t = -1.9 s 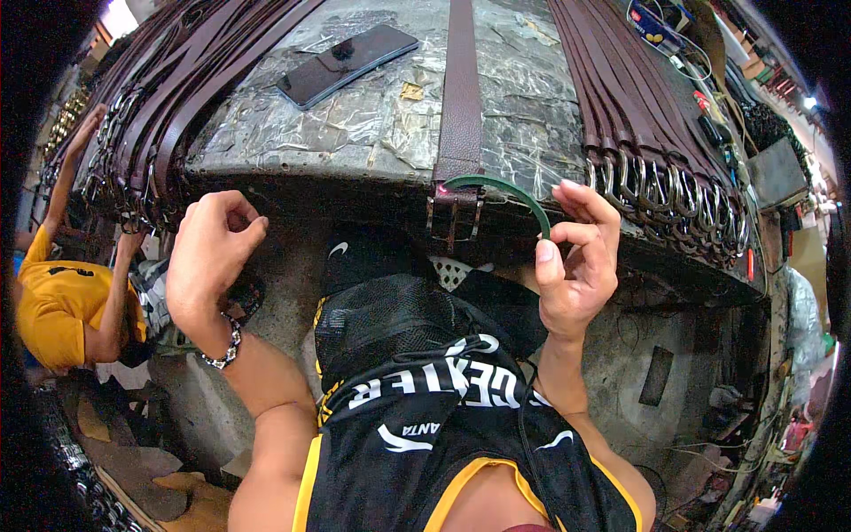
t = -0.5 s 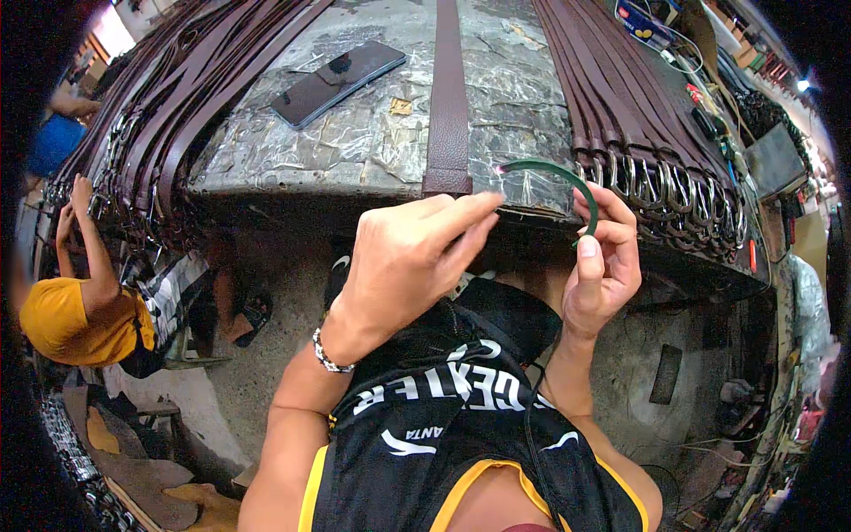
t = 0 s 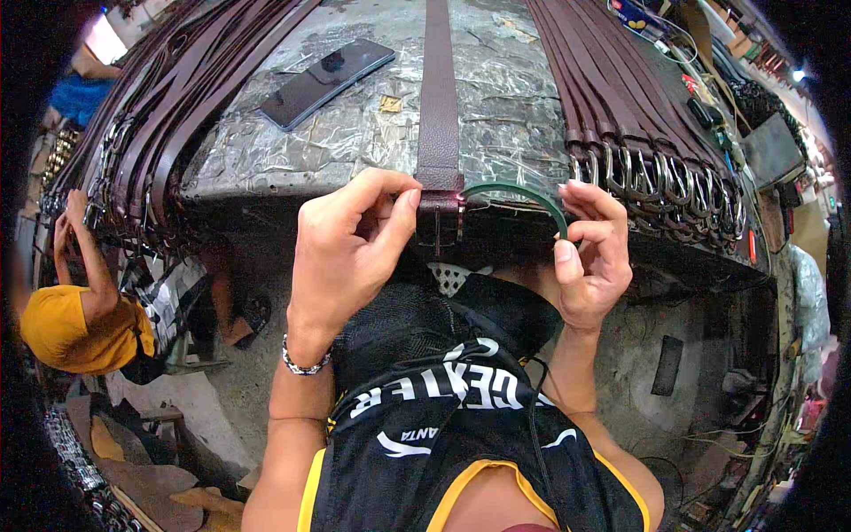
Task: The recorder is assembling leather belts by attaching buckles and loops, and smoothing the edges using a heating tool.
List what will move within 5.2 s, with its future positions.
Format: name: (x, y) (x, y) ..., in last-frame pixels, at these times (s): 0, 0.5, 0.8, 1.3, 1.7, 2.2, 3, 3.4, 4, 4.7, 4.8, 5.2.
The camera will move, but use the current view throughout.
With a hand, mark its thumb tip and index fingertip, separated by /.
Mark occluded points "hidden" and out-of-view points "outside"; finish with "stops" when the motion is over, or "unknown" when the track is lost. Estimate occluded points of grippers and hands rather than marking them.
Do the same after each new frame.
brown leather belt with metal buckle: (439, 117) (443, 115) (443, 114) (438, 117) (438, 118) (436, 118) (443, 109) (427, 120) (422, 124) stops
curved green heating stick with glowing tip: (525, 190) (545, 177) (553, 168) (527, 191) (520, 191) (519, 191) (578, 213) (556, 213) (568, 209) (502, 163) stops
left hand: (415, 199)/(411, 188) (444, 207)/(450, 190) (463, 210)/(470, 195) (434, 210)/(433, 202) (433, 205)/(430, 199) (433, 205)/(430, 199) (470, 214)/(426, 172) (386, 203)/(376, 135) (409, 211)/(398, 224) (406, 206)/(392, 217) stops
right hand: (561, 239)/(568, 231) (573, 233)/(578, 227) (577, 232)/(581, 226) (559, 239)/(567, 231) (551, 240)/(560, 230) (550, 239)/(558, 230) (615, 249)/(610, 241) (602, 241)/(598, 235) (609, 243)/(606, 233) (545, 216)/(548, 207) stops

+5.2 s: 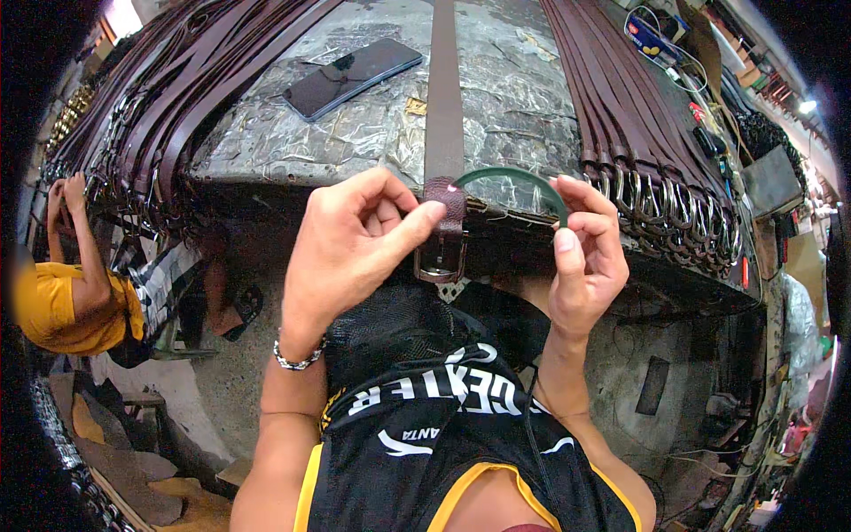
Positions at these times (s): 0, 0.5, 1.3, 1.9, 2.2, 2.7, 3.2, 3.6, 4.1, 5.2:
curved green heating stick with glowing tip: (523, 174) (501, 191) (495, 200) (529, 212) (525, 212) (523, 212) (521, 192) (492, 171) hidden (545, 148)
left hand: (426, 211)/(410, 219) (410, 212)/(398, 226) (404, 247)/(390, 259) (447, 205)/(416, 238) (440, 205)/(420, 236) (441, 204)/(419, 237) (412, 198)/(405, 214) (399, 200)/(392, 215) (399, 203)/(390, 218) (435, 225)/(419, 186)
right hand: (558, 229)/(564, 223) (543, 239)/(550, 229) (542, 244)/(546, 234) (566, 257)/(573, 247) (560, 256)/(567, 248) (559, 254)/(566, 245) (556, 242)/(563, 233) (535, 226)/(541, 217) unknown

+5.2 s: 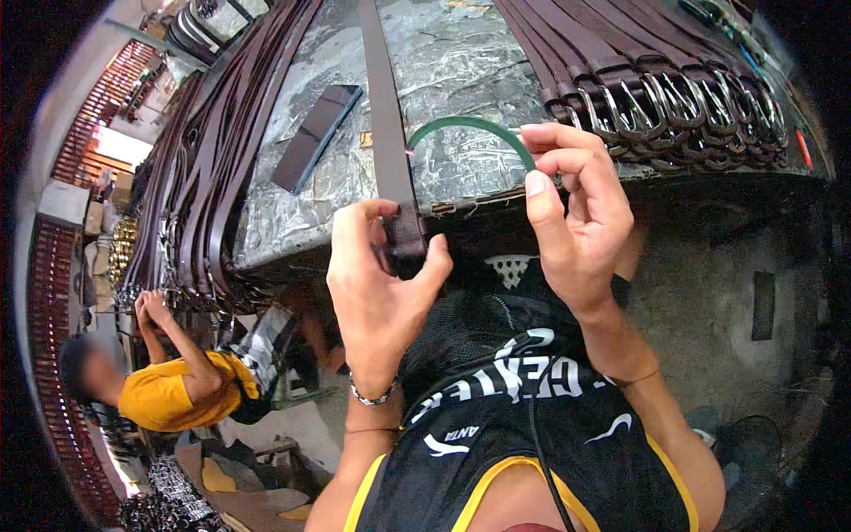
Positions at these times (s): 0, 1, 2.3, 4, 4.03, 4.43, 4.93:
brown leather belt with metal buckle: (390, 144) (379, 153) (368, 158) (332, 164) stops
curved green heating stick with glowing tip: (476, 122) (479, 118) (485, 119) (486, 201) (478, 196) (496, 168) (486, 150)
left hand: (425, 239)/(391, 214) (415, 237)/(411, 197) (436, 247)/(434, 227) (371, 273)/(365, 271) (372, 273)/(366, 273) (347, 277)/(345, 274) (340, 279)/(338, 277)
right hand: (533, 175)/(543, 167) (542, 178)/(545, 166) (553, 177)/(556, 165) (549, 174)/(544, 163) (542, 168)/(539, 156) (544, 110)/(546, 98) (529, 115)/(532, 105)

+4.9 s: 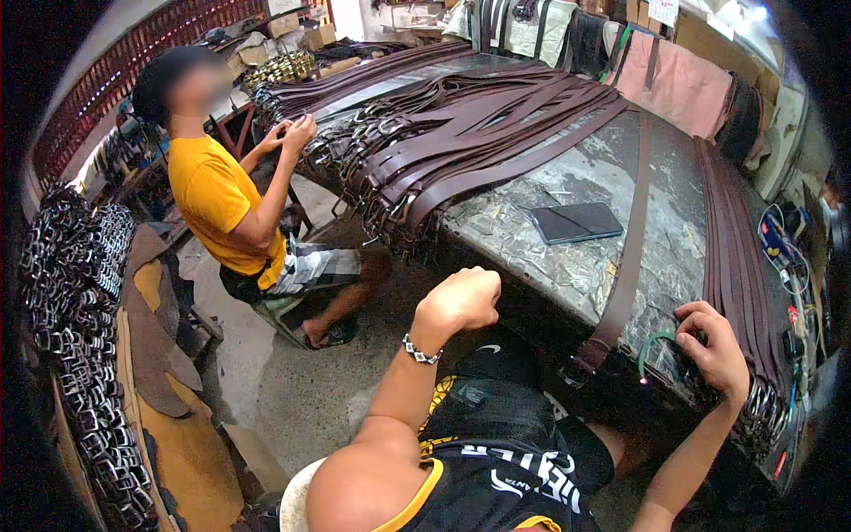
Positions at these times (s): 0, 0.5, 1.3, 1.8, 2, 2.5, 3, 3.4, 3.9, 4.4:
brown leather belt with metal buckle: (632, 255) (632, 255) (632, 255) (627, 263) (630, 263) (618, 267) (613, 274) (613, 274) (614, 276) (647, 265)
left hand: (486, 311)/(483, 308) (445, 296)/(440, 294) (594, 189)/(548, 188) (610, 337)/(571, 296) (609, 342)/(583, 294) (590, 340)/(603, 290) (590, 317)/(596, 290) (589, 326)/(589, 283) (580, 340)/(597, 277) (619, 284)/(625, 267)
right hand: (683, 340)/(687, 336) (682, 339)/(685, 334) (682, 330)/(683, 326) (681, 327)/(682, 322) (681, 329)/(683, 322) (678, 327)/(681, 320) (684, 324)/(684, 319) (688, 318)/(688, 314) (699, 310)/(697, 302) (632, 348)/(656, 315)

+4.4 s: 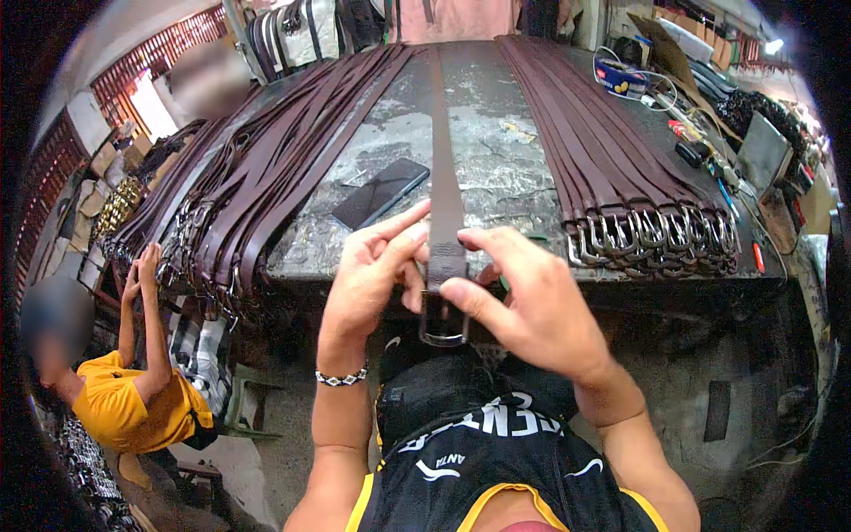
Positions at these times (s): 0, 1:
brown leather belt with metal buckle: (444, 193) (565, 94)
left hand: (418, 233)/(428, 208) (582, 98)/(581, 126)
right hand: (453, 289)/(474, 236) (656, 168)/(625, 127)

